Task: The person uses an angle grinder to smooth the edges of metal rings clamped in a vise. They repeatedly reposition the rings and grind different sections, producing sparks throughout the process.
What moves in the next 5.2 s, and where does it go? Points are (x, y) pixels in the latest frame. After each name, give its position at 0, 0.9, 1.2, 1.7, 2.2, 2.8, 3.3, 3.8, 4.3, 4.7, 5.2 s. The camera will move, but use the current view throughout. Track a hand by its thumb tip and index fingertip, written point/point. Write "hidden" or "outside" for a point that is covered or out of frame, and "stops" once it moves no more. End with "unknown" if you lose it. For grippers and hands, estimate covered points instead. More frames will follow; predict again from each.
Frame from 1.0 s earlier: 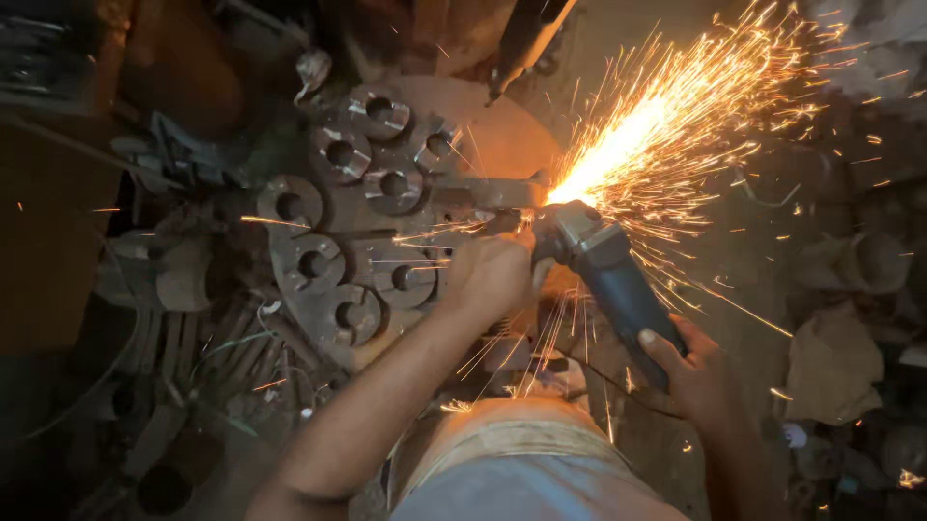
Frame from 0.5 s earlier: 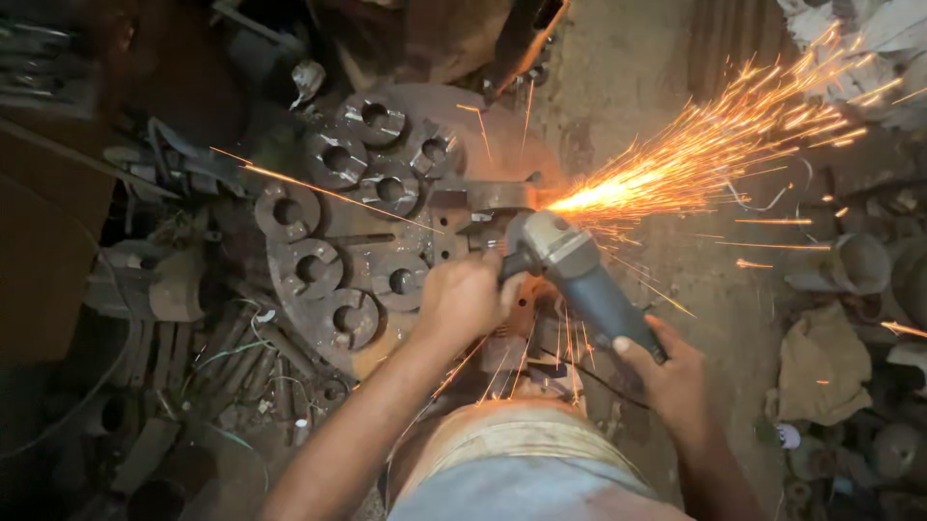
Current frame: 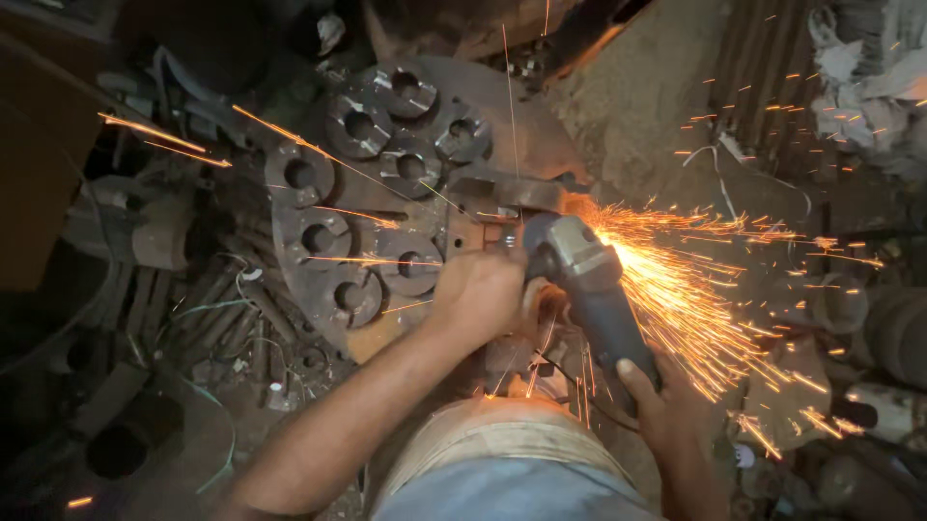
blue angle grinder: (597, 297) (606, 304) (626, 321) (599, 306) (605, 310) (582, 305) (633, 313) (678, 310) (720, 268) (612, 150) (515, 107)
left hand: (544, 288)/(518, 274) (551, 288)/(528, 271) (574, 295)/(548, 276) (539, 289)/(515, 272) (544, 288)/(519, 272) (520, 289)/(492, 270) (567, 289)/(539, 278) (589, 300)/(561, 291) (658, 306)/(647, 271) (431, 467)/(399, 468) (444, 501)/(416, 509)
right hand: (628, 368)/(650, 345) (627, 375)/(642, 354) (646, 380)/(666, 366) (626, 371)/(642, 347) (628, 376)/(647, 353) (611, 370)/(630, 346) (658, 370)/(678, 352) (730, 397)/(718, 324) (718, 323)/(697, 282) (599, 186)/(620, 111) (525, 153)/(521, 80)

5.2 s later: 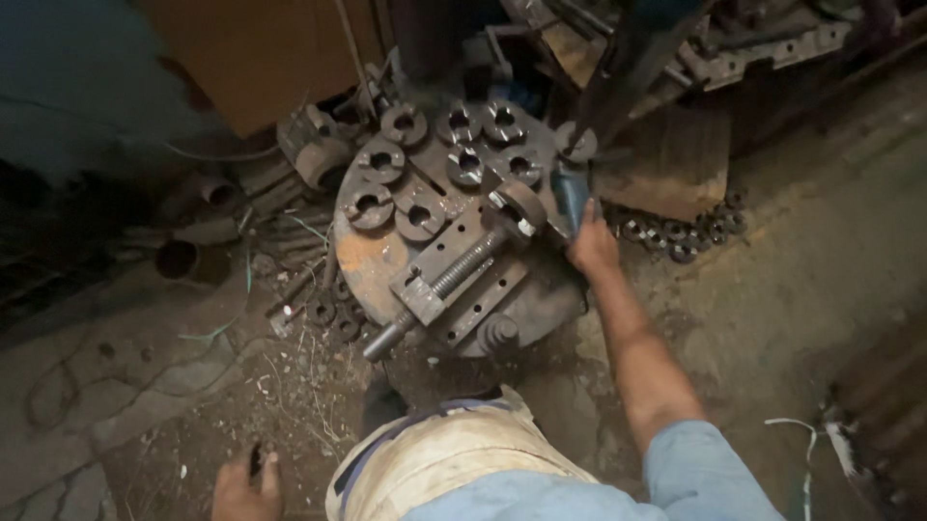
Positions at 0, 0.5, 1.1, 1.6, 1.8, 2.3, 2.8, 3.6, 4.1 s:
blue angle grinder: (572, 188) (567, 200) (571, 210) stops
thin metal lever rod: hidden hidden hidden (431, 418) (451, 428) (473, 440) (493, 457) hidden hidden
threaded vise screw: (446, 282) (446, 282) (455, 284) (468, 292) (469, 290) (471, 293) (466, 291) (433, 280) (433, 280)
left hand: (280, 436)/(257, 419) (332, 390)/(315, 368) (415, 355)/(392, 328) (438, 368)/(429, 340) (441, 367)/(435, 345) (445, 372)/(443, 353) (450, 374)/(449, 359) (409, 312)/(447, 324) (371, 367)/(386, 374)
right hand: (566, 238)/(594, 182) (559, 251)/(586, 196) (456, 407)/(466, 385) (437, 414)/(443, 432) (453, 434)/(462, 463) (473, 441)/(492, 467) (503, 488)/(530, 501) (301, 344)/(335, 290) (421, 377)/(445, 333)

